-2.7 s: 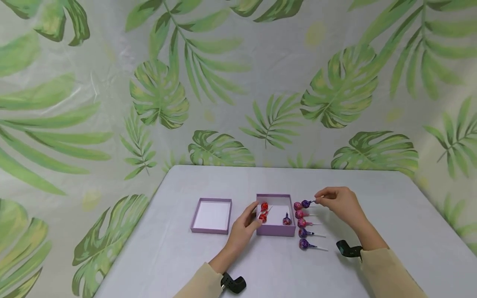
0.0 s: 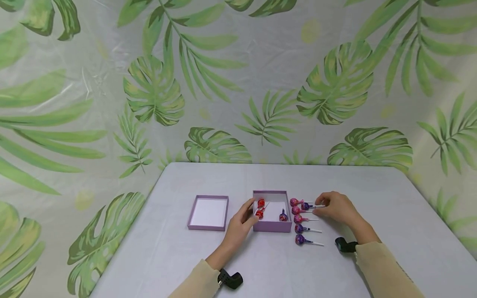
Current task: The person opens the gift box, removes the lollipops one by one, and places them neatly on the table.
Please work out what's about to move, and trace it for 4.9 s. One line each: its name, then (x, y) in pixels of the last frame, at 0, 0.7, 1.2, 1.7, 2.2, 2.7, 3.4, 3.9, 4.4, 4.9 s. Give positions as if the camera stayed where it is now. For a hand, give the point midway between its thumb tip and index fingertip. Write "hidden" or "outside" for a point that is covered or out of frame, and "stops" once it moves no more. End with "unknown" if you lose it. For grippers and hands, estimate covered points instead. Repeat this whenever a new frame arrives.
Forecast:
right hand: (316, 207) (320, 199) (309, 192) (293, 193) (272, 200) (262, 206) (262, 207) (263, 210) (264, 203) (264, 201)

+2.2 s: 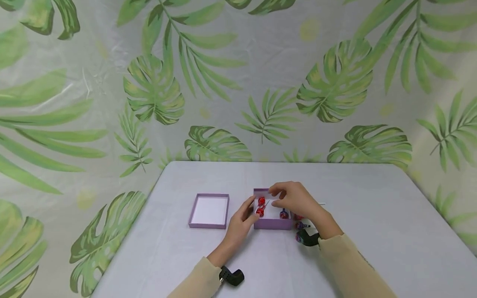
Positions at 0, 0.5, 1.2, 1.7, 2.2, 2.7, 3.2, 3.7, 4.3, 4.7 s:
red lollipop: (262, 201) (262, 201) hidden hidden (261, 205) (260, 204) (260, 202) (262, 199) (270, 196) (278, 195)
right hand: (273, 198) (263, 204) (262, 205) (264, 208) (264, 201) (265, 199) (265, 196) (269, 192) (277, 190) (286, 190)

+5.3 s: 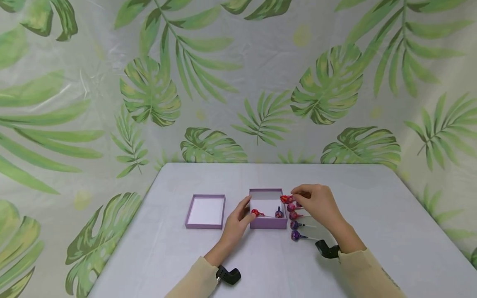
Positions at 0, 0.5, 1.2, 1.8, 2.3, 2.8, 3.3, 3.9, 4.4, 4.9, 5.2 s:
red lollipop: (287, 199) (297, 204) (302, 209) stops
right hand: (295, 195) (306, 201) (313, 204) (316, 207) (315, 210) (314, 209) (318, 206) (314, 198) (297, 196) (283, 199) (276, 200)

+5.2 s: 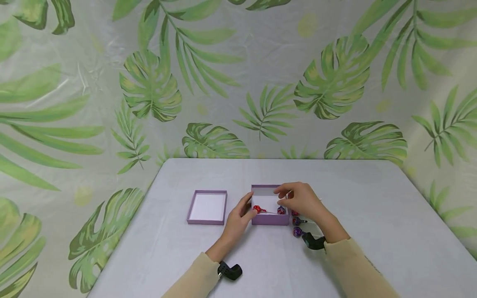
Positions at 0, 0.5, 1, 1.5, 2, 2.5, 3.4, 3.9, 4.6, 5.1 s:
right hand: (279, 197) (268, 200) (265, 203) (265, 205) (266, 207) (267, 207) (269, 207) (270, 205) (272, 202) (275, 199)

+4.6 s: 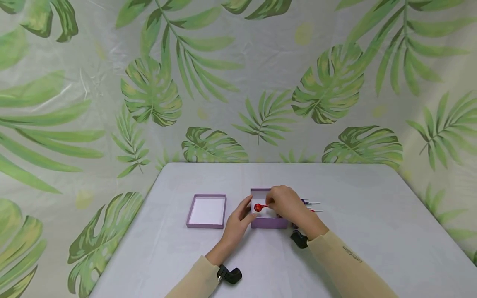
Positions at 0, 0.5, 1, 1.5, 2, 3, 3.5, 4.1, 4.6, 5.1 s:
red lollipop: (259, 207) (262, 204) (268, 200) (275, 199) (286, 204) (304, 212) (306, 218) stops
right hand: (271, 205) (274, 202) (279, 199) (287, 199) (298, 204) (315, 215) (317, 219) stops

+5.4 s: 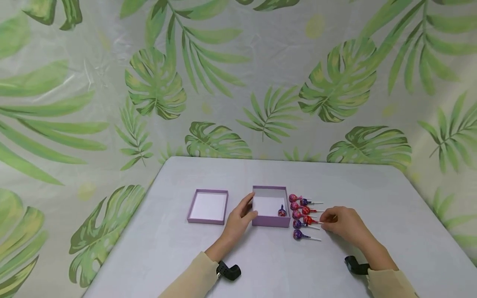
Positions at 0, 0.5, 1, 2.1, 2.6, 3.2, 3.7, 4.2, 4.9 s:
right hand: (323, 223) (327, 215) (318, 206) (295, 203) (284, 205) (279, 205) (274, 209) (273, 206) (272, 205)

